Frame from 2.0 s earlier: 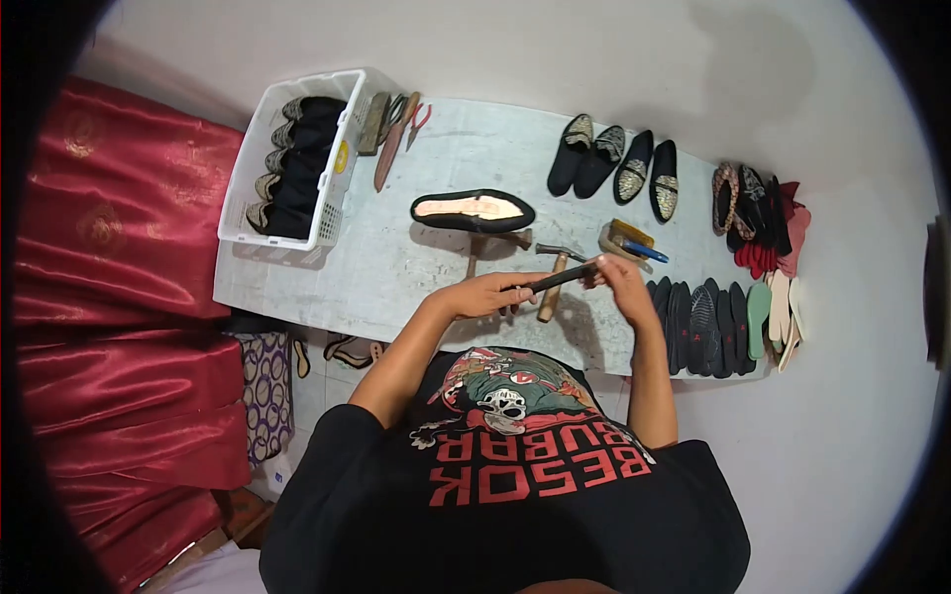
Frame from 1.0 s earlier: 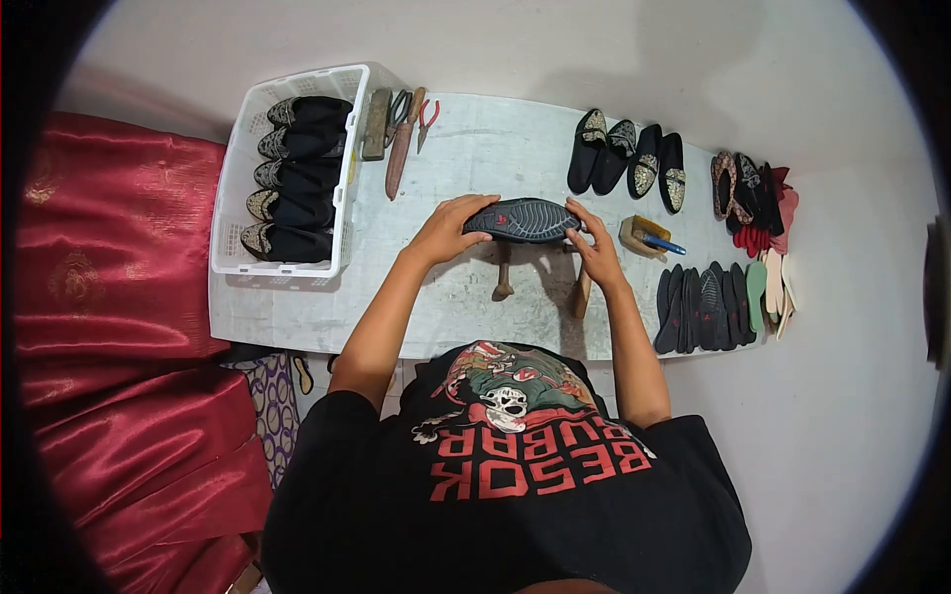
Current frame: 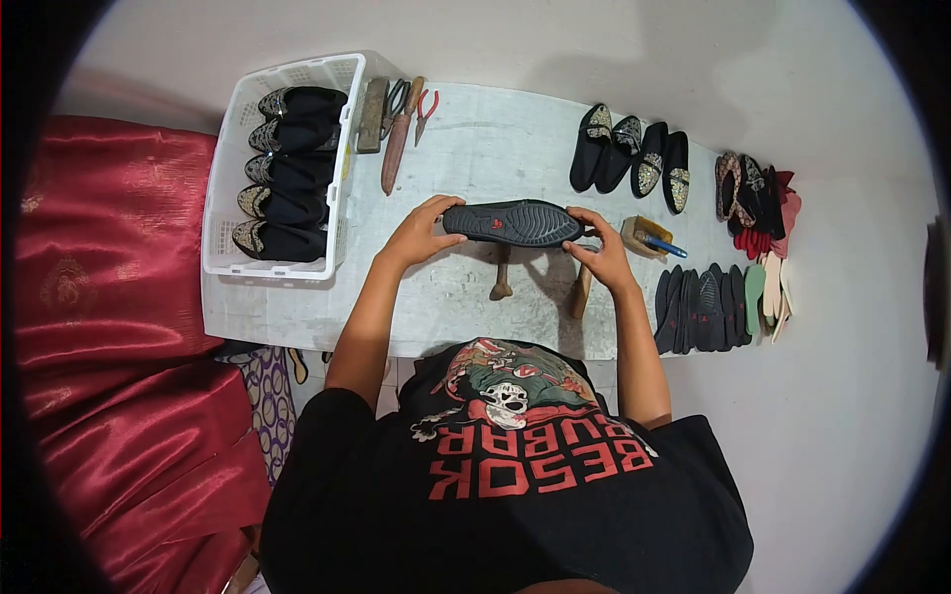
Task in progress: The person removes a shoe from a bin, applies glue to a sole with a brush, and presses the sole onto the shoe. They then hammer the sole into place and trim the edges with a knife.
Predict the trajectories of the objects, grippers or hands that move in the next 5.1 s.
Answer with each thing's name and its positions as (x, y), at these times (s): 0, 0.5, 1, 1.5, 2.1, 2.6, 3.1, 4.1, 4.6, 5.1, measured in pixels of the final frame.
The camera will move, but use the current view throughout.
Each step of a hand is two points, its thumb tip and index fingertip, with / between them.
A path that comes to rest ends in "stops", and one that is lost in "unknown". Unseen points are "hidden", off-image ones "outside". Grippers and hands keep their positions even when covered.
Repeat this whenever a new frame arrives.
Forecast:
black rubber sole: (513, 224) (526, 223) (535, 223) (533, 223) (531, 223) (533, 224) (509, 225) (508, 221) (507, 221) (513, 227)
left hand: (462, 240)/(462, 203) (519, 250)/(520, 200) (532, 251)/(535, 199) (524, 252)/(538, 202) (525, 252)/(537, 197) (528, 252)/(544, 200) (551, 235)/(553, 210) (451, 209)/(458, 202) (451, 216)/(458, 206) (548, 238)/(555, 218)
right hand: (565, 246)/(571, 211) (565, 244)/(571, 212) (561, 245)/(571, 216) (562, 245)/(571, 218) (562, 245)/(573, 217) (565, 236)/(569, 215) (573, 226)/(568, 216) stops

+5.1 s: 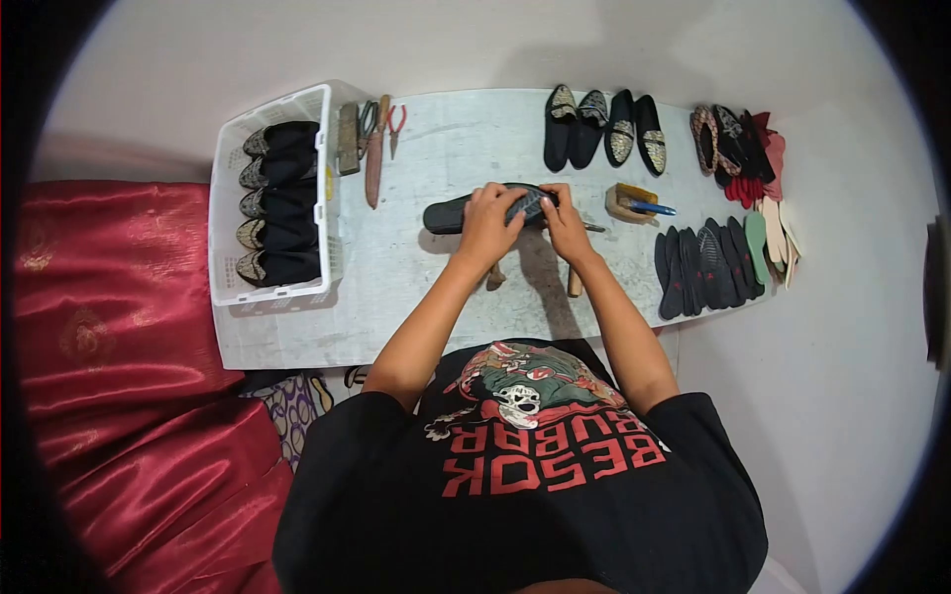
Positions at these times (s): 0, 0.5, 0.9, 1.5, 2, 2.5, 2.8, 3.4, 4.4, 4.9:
black rubber sole: (487, 211) (501, 208) (510, 202) (515, 200) (493, 202) (481, 203) (479, 205) stops
hammer with wooden handle: (574, 276) (574, 276) (578, 252) (571, 250) (582, 242) (596, 167) (538, 155) (543, 165) (496, 161) (467, 161)
left hand: (521, 214)/(524, 193) (523, 214)/(532, 193) (532, 217)/(535, 195) (533, 216)/(537, 194) (527, 237)/(532, 196) (522, 224)/(529, 198) stops
right hand: (545, 199)/(545, 191) (545, 198)/(541, 191) (584, 259)/(582, 241) (573, 264)/(586, 240) (580, 248)/(589, 238) (590, 179)/(589, 170) (532, 148)/(546, 165) (534, 171)/(538, 172) (494, 166)/(495, 153) (469, 167)/(469, 152)

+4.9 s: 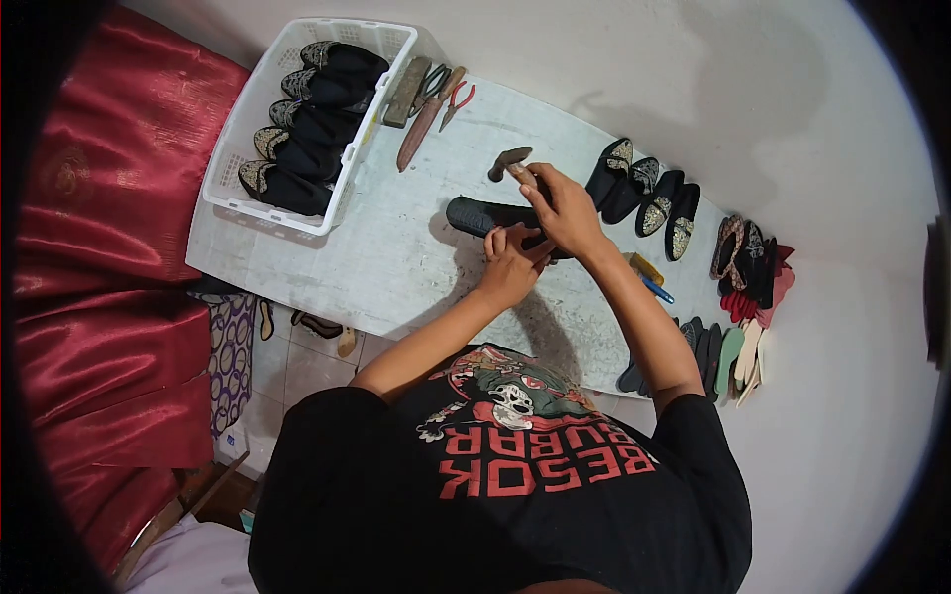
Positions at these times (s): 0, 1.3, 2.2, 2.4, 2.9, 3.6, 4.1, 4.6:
hammer with wooden handle: (523, 177) (594, 239) (581, 232) (570, 254) (602, 231) (582, 237) (567, 243) (491, 182)
left hand: (542, 259)/(554, 242) (536, 256)/(539, 246) (536, 254)/(527, 248) stops
right hand: (527, 187)/(532, 171) (591, 250)/(599, 233) (579, 243)/(586, 227) (571, 265)/(574, 247) (598, 242)/(602, 226) (577, 250)/(581, 234) (568, 253)/(573, 238) (495, 188)/(495, 181)

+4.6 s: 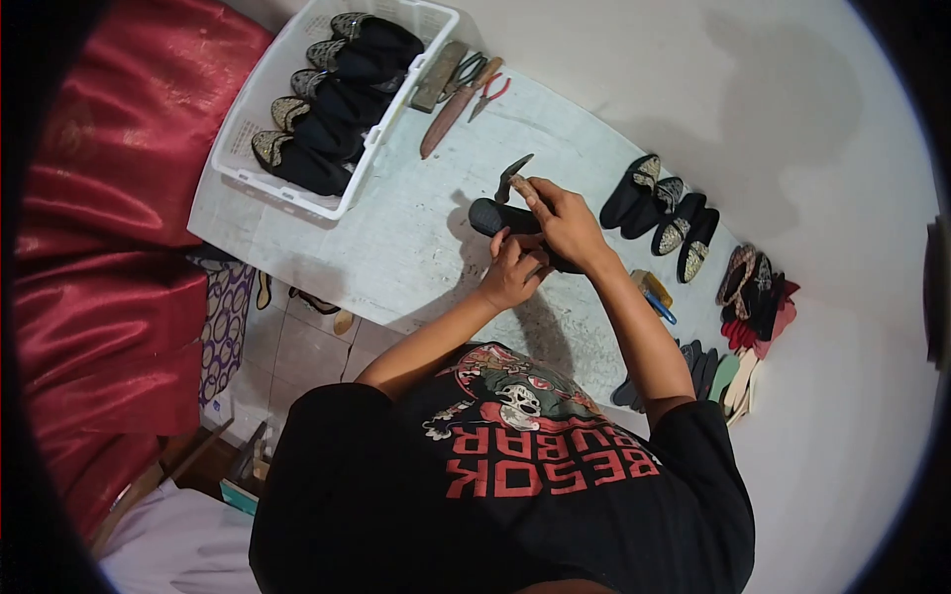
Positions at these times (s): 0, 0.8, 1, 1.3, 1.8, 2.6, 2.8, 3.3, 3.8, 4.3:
black rubber sole: (516, 221) (515, 223) (518, 222) (523, 223) (527, 226) (538, 232) (539, 233) (547, 242) (553, 249) (555, 250)
hammer with wooden handle: (523, 189) (527, 198) (539, 203) (552, 205) (563, 210) (600, 229) (606, 238) (630, 258) (634, 279) (630, 292)
left hand: (547, 270)/(544, 260) (544, 270)/(543, 259) (543, 272)/(545, 255) (545, 271)/(551, 253) (544, 273)/(550, 257) (550, 271)/(552, 257) (550, 270)/(552, 258) (552, 266)/(560, 253) (555, 269)/(575, 251) (556, 257)/(568, 241)
right hand: (528, 197)/(527, 187) (537, 212)/(534, 194) (548, 215)/(546, 197) (561, 218)/(558, 200) (573, 223)/(572, 203) (606, 242)/(609, 224) (612, 253)/(614, 237) (631, 273)/(633, 253) (633, 296)/(634, 276) (627, 307)/(630, 285)

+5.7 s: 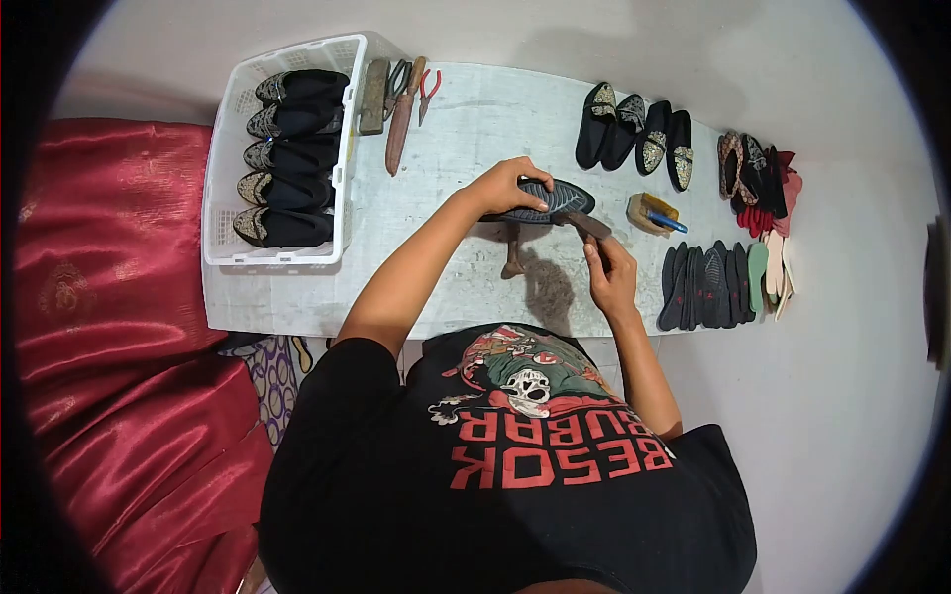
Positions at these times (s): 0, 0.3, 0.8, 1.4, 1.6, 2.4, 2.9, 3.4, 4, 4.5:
hammer with wooden handle: (591, 239) (580, 247) (546, 237) (537, 227) (541, 233) (605, 235) (621, 215) (598, 184) (603, 212) (591, 208)
right hand: (589, 246)/(590, 242) (576, 247)/(575, 229) (546, 244)/(544, 223) (537, 234)/(540, 217) (541, 241)/(542, 219) (601, 242)/(604, 228) (618, 225)/(622, 216) (597, 196)/(603, 180) (597, 223)/(606, 211) (587, 221)/(595, 207)

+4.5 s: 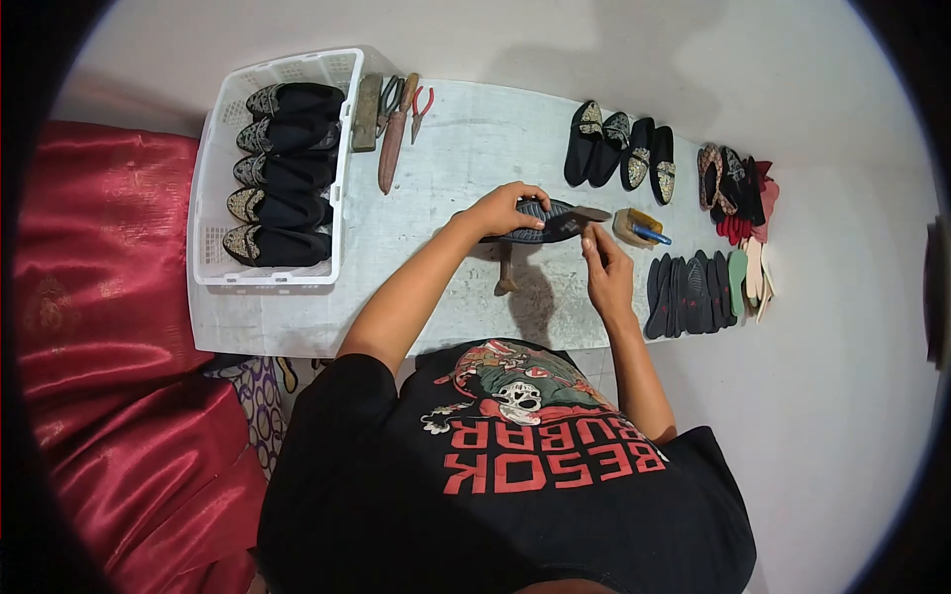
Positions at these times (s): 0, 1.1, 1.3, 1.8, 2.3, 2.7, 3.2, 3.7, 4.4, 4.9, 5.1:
hammer with wooden handle: (588, 227) (589, 223) (585, 214) (599, 227) (570, 223) (613, 224) (571, 210) (573, 216) (571, 220) (594, 297) (569, 305)
left hand: (540, 228)/(544, 208) (539, 229)/(544, 208) (541, 228)/(547, 207) (531, 241)/(549, 209) (522, 244)/(549, 203) (522, 240)/(530, 187) (524, 241)/(504, 207) (521, 242)/(502, 208) (523, 244)/(504, 210) (524, 243)/(508, 210) (522, 243)/(511, 199)
right hand: (585, 240)/(591, 226) (587, 235)/(594, 221) (586, 226)/(591, 216) (596, 240)/(602, 229) (572, 233)/(579, 220) (611, 236)/(611, 224) (569, 222)/(575, 207) (572, 229)/(575, 215) (566, 234)/(569, 220) (603, 289)/(589, 291) (578, 291)/(566, 297)

